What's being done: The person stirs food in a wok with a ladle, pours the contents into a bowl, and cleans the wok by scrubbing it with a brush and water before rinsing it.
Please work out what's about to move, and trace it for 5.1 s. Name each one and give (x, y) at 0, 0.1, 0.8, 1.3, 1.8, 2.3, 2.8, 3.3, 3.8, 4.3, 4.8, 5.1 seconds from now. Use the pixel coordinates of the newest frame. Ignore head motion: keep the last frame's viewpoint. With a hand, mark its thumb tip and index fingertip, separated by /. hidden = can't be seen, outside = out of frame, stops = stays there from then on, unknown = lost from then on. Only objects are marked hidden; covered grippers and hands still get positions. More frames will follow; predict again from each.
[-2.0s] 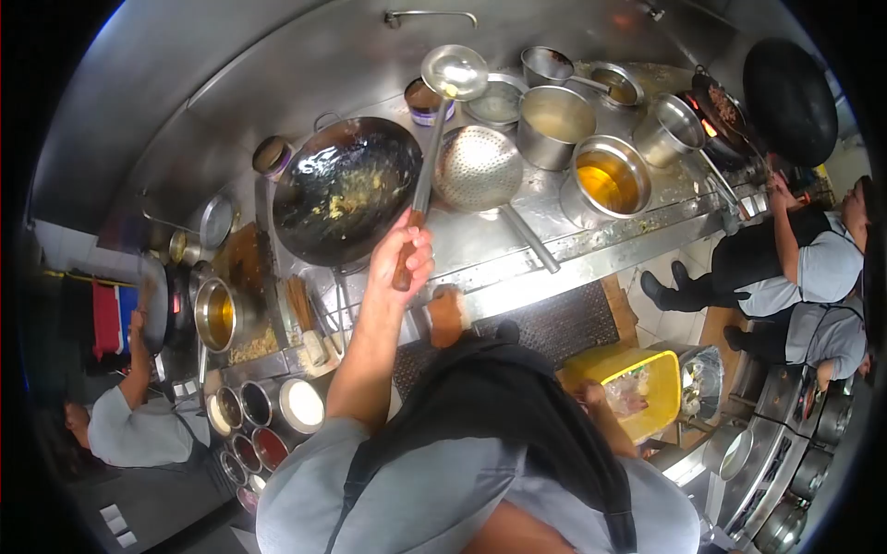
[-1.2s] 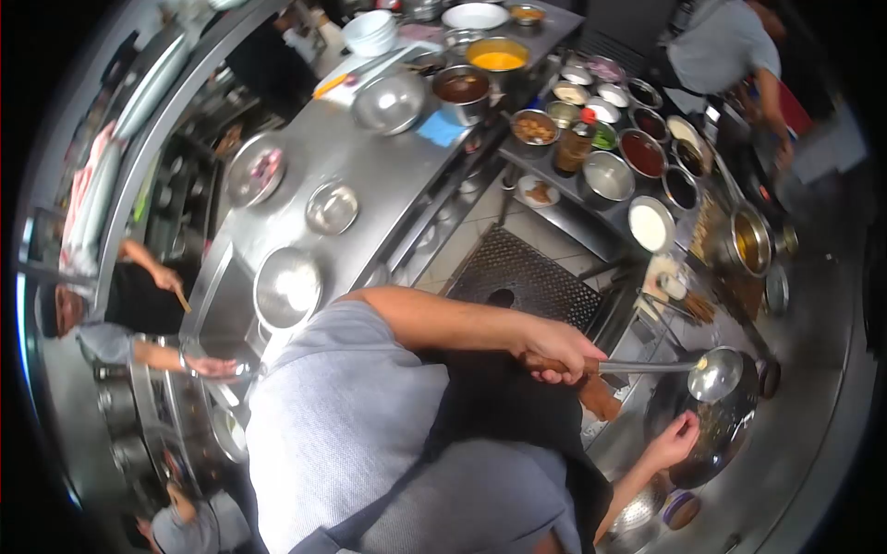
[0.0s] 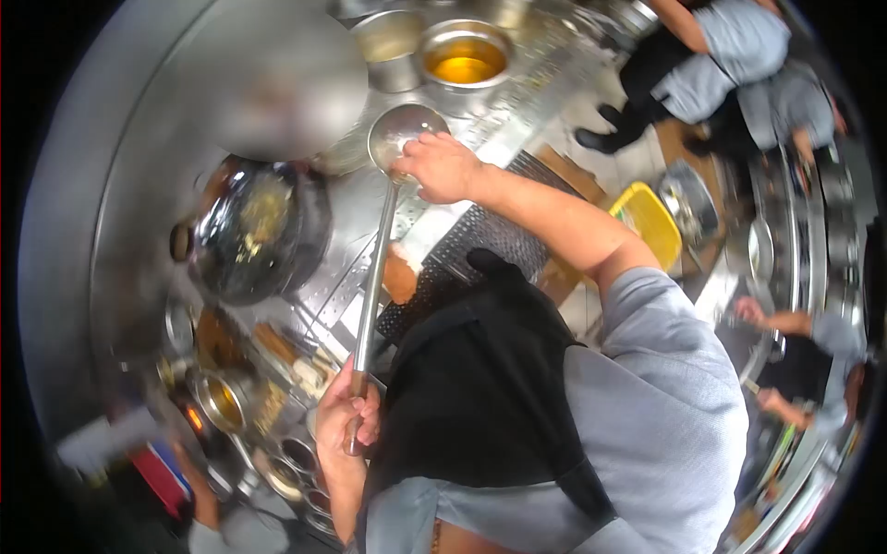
steel ladle with wooden handle: (381, 249) (412, 243) (637, 257) (591, 257) (332, 98) (344, 56) (243, 152) (242, 340) (214, 244) (335, 72) (295, 94) (210, 230)
left hand: (361, 399)/(364, 346) (367, 388)/(375, 334) (562, 334)/(573, 277) (557, 305)/(571, 250) (355, 148)/(333, 126) (350, 58)/(348, 61) (253, 186)/(259, 177) (260, 392)/(261, 375) (271, 300)/(249, 285) (362, 76)/(359, 73) (299, 112)/(300, 115) (226, 249)/(227, 251)
right hand: (428, 182)/(404, 166) (465, 178)/(447, 162) (679, 204)/(681, 188) (665, 270)/(667, 256) (580, 301)/(579, 295) (592, 272)/(591, 261) (362, 234)/(355, 227) (279, 293)/(283, 289) (385, 240)/(378, 231) (587, 258)/(591, 246) (544, 222)/(544, 213) (352, 282)/(343, 269)

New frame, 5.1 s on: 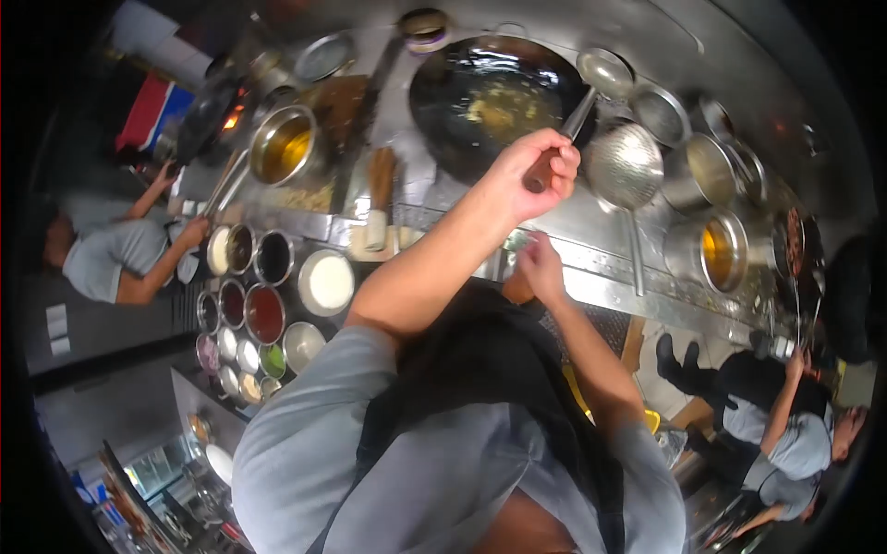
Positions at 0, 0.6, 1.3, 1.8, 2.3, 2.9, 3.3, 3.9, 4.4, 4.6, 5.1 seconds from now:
steel ladle with wooden handle: (579, 114) (400, 126) (432, 178) (444, 161) (449, 150) (447, 153) (444, 151) (406, 148) (409, 136) stops
bamboo wok brush: (380, 194) (366, 178) (525, 143) (535, 119) (543, 115) (535, 108) (547, 65) (541, 127) (543, 128) (533, 100) (529, 111)
left hand: (564, 139)/(561, 140) (372, 182)/(384, 153) (414, 213)/(416, 212) (441, 200)/(442, 191) (443, 199)/(446, 175) (427, 192)/(430, 193) (411, 227)/(419, 196) (330, 174)/(326, 173) (331, 156)/(328, 154) (337, 159)/(332, 158) (347, 163)/(345, 160)
right hand: (523, 253)/(529, 237) (387, 216)/(385, 216) (543, 156)/(549, 135) (545, 136)/(549, 116) (549, 133)/(552, 110) (543, 132)/(550, 113) (556, 93)/(568, 78) (553, 133)/(562, 121) (554, 130)/(562, 122) (547, 123)/(556, 111) (536, 119)/(545, 109)

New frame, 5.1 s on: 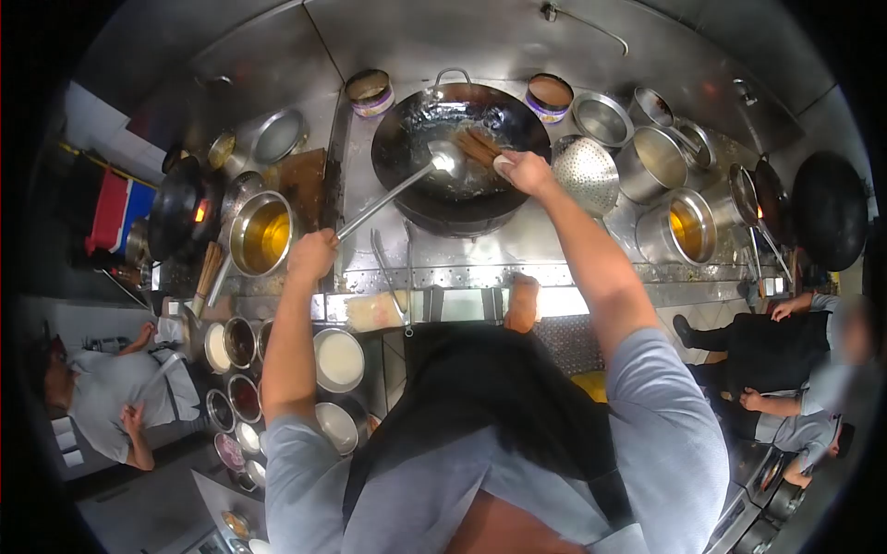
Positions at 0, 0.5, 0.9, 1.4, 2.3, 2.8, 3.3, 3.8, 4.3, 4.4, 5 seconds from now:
steel ladle with wooden handle: (388, 198) (385, 193) (411, 198) (437, 233) (399, 186) (629, 184) (688, 240) stops
bamboo wok brush: (488, 154) (505, 161) (514, 120) (474, 155) (472, 175) (653, 286) (713, 294) (481, 166) (494, 172) (483, 169) (497, 144)
left hand: (335, 241)/(330, 239) (364, 274)/(364, 258) (394, 289)/(398, 272) (429, 273)/(438, 267) (402, 279)/(400, 259) (606, 259)/(609, 228) (676, 313)/(683, 272) (453, 193)/(452, 162) (468, 185)/(480, 160) (457, 182)/(469, 160) (470, 173)/(474, 148)
right hand: (500, 162)/(504, 150) (518, 167)/(524, 157) (523, 163)/(530, 148) (495, 185)/(501, 166) (497, 184)/(501, 176) (653, 323)/(656, 312) (676, 341)/(694, 329) (490, 242)/(493, 217) (454, 233)/(457, 238) (456, 233)/(455, 239) (464, 236)/(462, 241)

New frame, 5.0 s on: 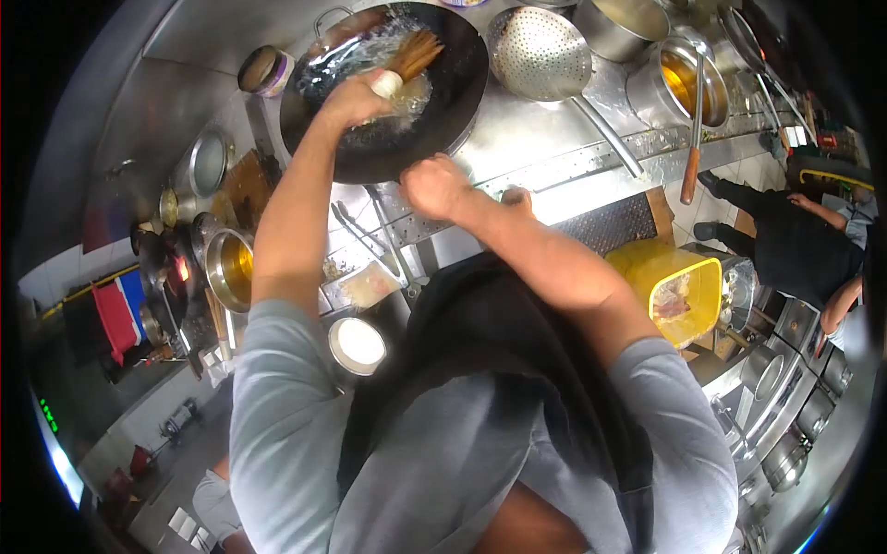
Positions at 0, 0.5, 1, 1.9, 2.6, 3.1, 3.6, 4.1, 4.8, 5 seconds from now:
steel ladle with wooden handle: (699, 108) (699, 108) (699, 108) (699, 108) (699, 108) (699, 108) (699, 108) (699, 108) (700, 104) (687, 74)
bamboo wok brush: (407, 64) (440, 71) (372, 128) (368, 81) (272, 112) (255, 271) (284, 284) (342, 245) stops
black wok: (385, 91) (386, 90) (388, 91) (387, 92) (387, 102) (384, 141) (401, 144) (394, 129) (378, 89) (381, 89)
left hand: (390, 114)/(385, 80) (411, 123)/(410, 78) (337, 148)/(352, 129) (362, 110)/(360, 103) (292, 171)/(251, 145) (316, 332)/(259, 324) (338, 341)/(294, 332) (373, 271)/(346, 262) (434, 188)/(421, 171) (430, 190)/(420, 174)
right hand: (413, 189)/(416, 192) (407, 190)/(410, 191) (413, 190)/(416, 193) (407, 188)/(412, 191) (416, 197)/(424, 195) (412, 267)/(425, 257) (430, 283)/(449, 279) (419, 254)/(439, 252) (670, 148)/(680, 152) (657, 110)/(658, 114)

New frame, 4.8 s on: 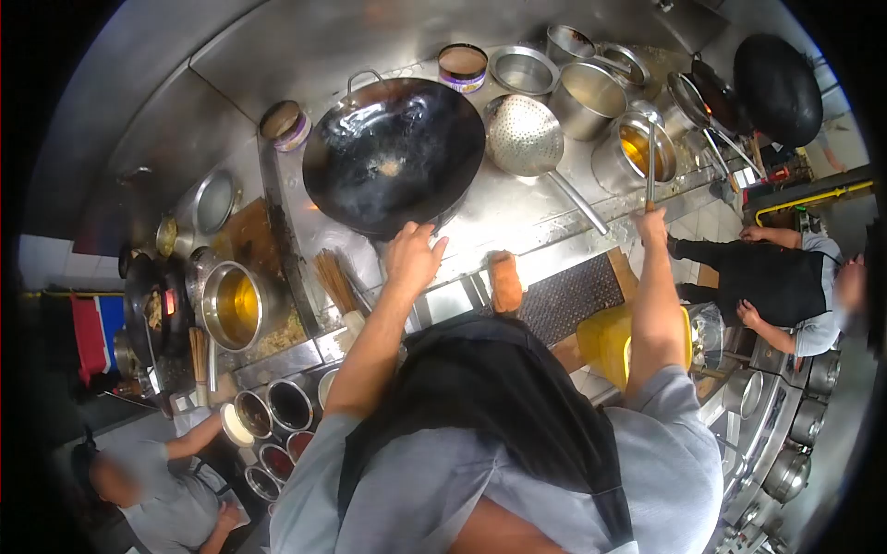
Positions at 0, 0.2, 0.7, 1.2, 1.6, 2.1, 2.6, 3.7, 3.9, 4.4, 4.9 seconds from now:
steel ladle with wooden handle: (651, 163) (640, 139) (574, 99) (581, 74) (569, 80) (545, 91) (577, 111) (554, 88) (540, 91) (572, 94) (520, 185)
left hand: (442, 238)/(431, 223) (438, 240)/(430, 226) (439, 244)/(429, 226) (431, 262)/(425, 244) (426, 285)/(419, 270) (432, 333)/(425, 321) (437, 239)/(426, 227) (421, 373)/(412, 361) (432, 383)/(423, 371) (409, 325)/(405, 314) (364, 313)/(339, 299)
right hand: (629, 204)/(637, 206) (617, 172)/(618, 176) (573, 179)/(573, 162) (598, 137)/(595, 117) (587, 143)/(586, 133) (550, 94)/(551, 97) (636, 135)/(606, 135) (568, 114)/(569, 112) (547, 102)/(548, 103) (607, 104)/(595, 104) (603, 231)/(571, 220)

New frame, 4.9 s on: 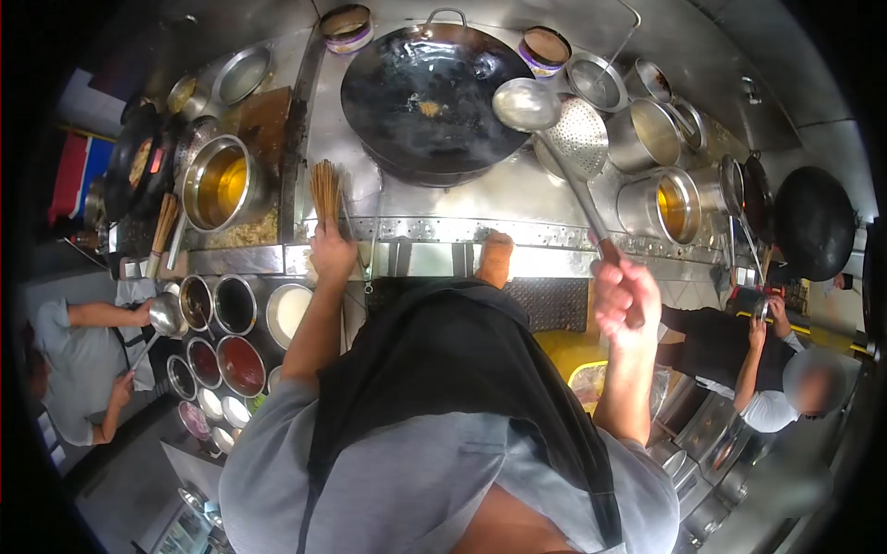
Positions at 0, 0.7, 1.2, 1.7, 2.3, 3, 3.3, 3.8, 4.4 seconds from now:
steel ladle with wooden handle: (571, 180) (686, 228) (679, 227) stops
bamboo wok brush: (326, 204) (321, 203) (450, 145) (459, 94) (468, 131) (448, 109) (442, 99) (440, 124) (429, 135)
left hand: (347, 239)/(327, 214) (342, 244)/(318, 226) (419, 146)/(427, 120) (445, 116)/(448, 104) (452, 139)/(455, 125) (439, 114)/(442, 104) (435, 106)/(439, 96) (443, 112)/(451, 102) (428, 126)/(431, 120)
right hand: (628, 259)/(601, 235) (646, 271)/(669, 260) (596, 204)/(610, 187) (435, 181)/(432, 182) (445, 184)/(441, 187) (446, 188)/(441, 191) (451, 190)/(446, 191) stops

